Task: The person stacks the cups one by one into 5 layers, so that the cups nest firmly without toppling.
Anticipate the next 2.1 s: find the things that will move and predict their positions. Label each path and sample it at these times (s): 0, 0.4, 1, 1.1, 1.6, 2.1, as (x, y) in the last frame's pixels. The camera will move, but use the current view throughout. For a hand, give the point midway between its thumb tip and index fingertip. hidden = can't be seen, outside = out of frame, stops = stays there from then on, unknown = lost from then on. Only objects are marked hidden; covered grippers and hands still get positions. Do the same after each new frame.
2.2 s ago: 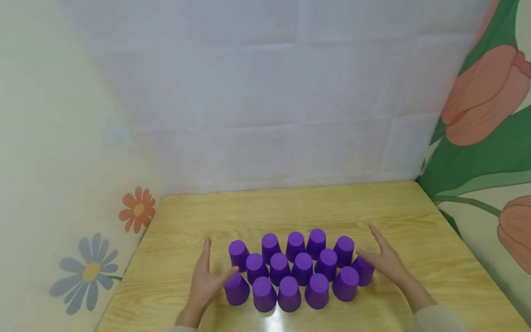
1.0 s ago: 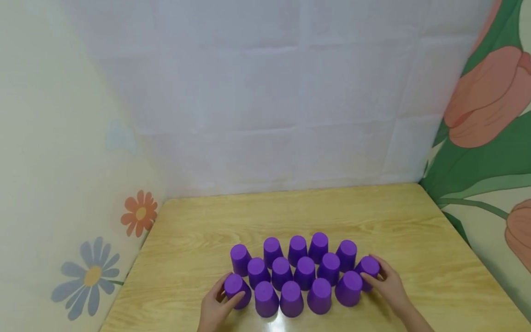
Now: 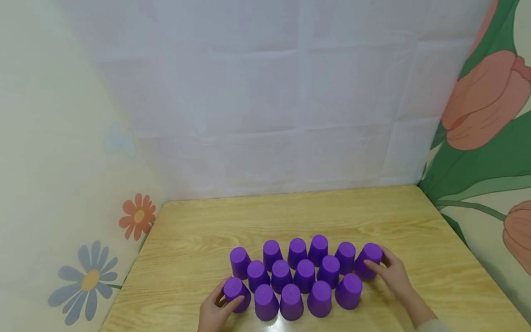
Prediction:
purple plastic cup: (368, 261) (367, 240) (348, 218) (343, 215) (326, 207) (311, 207)
right hand: (350, 249) (347, 230) (330, 210) (324, 207) (307, 200) (292, 200)

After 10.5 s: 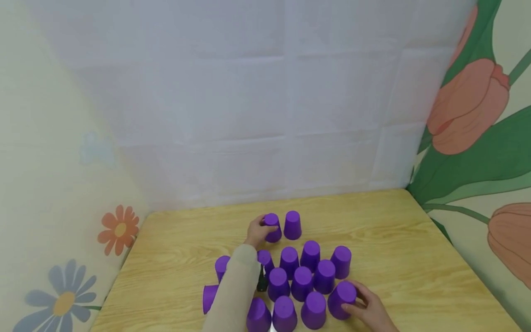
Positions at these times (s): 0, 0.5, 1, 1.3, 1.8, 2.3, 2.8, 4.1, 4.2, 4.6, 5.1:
purple plastic cup: (342, 300) (345, 297) (344, 279) (342, 270) (339, 238) (332, 225) (323, 223) (312, 224) stops
purple plastic cup: (210, 299) (210, 299) (210, 299) (210, 299) (210, 299) (210, 299) (222, 303) (229, 299) (228, 300) (221, 298) (192, 289)
left hand: (256, 220) (254, 217) (245, 200) (228, 196) (200, 217) (187, 244) (201, 276) (209, 299) (208, 300) (200, 298) (177, 289)
right hand: (325, 289) (328, 285) (328, 270) (326, 260) (323, 230) (316, 218) (305, 215) (295, 217) stops

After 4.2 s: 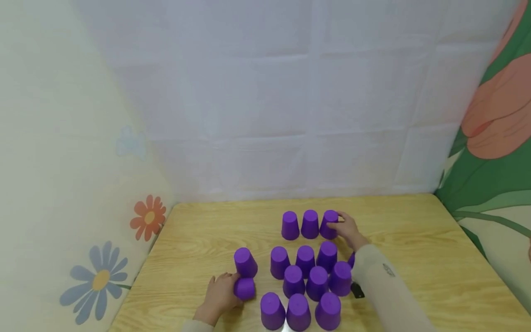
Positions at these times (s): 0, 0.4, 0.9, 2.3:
purple plastic cup: (243, 289) (236, 286) (211, 275) (227, 227)
left hand: (225, 289) (218, 287) (197, 276) (216, 221)
right hand: (312, 217) (313, 218) (315, 216) (333, 220)

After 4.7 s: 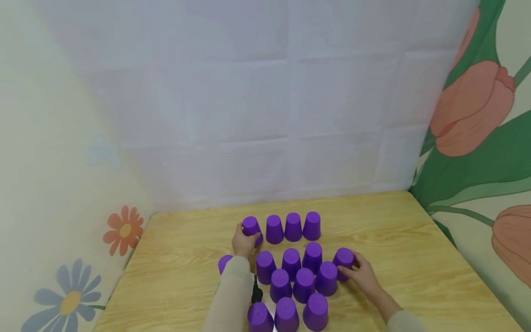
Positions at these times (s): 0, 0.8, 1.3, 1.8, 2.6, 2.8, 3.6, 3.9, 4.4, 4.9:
purple plastic cup: (343, 264) (342, 258) (347, 241) (340, 227) (339, 225) (340, 225) (334, 226) stops
purple plastic cup: (225, 265) (225, 265) (225, 265) (225, 265) (225, 265) (225, 265) (225, 265) (233, 270) stops
left hand: (235, 227) (235, 228) (235, 229) (236, 226) (226, 213) (212, 223) (206, 261) (207, 261) (211, 264) (212, 262)
right hand: (324, 257) (323, 251) (329, 235) (323, 222) (322, 220) (323, 222) (316, 221) (317, 222) (317, 225) (320, 234)

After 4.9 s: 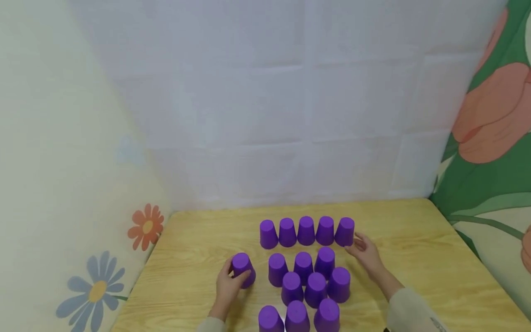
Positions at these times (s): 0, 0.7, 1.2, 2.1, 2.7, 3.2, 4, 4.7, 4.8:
purple plastic cup: (243, 270) (247, 233) (266, 215) (289, 211) (293, 212) stops
purple plastic cup: (339, 284) (339, 284) (339, 284) (339, 283) (338, 284) (339, 284) (349, 279) (358, 257) (359, 251)
left hand: (226, 260) (234, 226) (252, 209) (274, 203) (277, 205) (278, 205) (264, 206) (254, 234) (253, 239)
right hand: (332, 238) (331, 272) (323, 278) (325, 278) (320, 275) (320, 275) (332, 270) (339, 249) (341, 243)

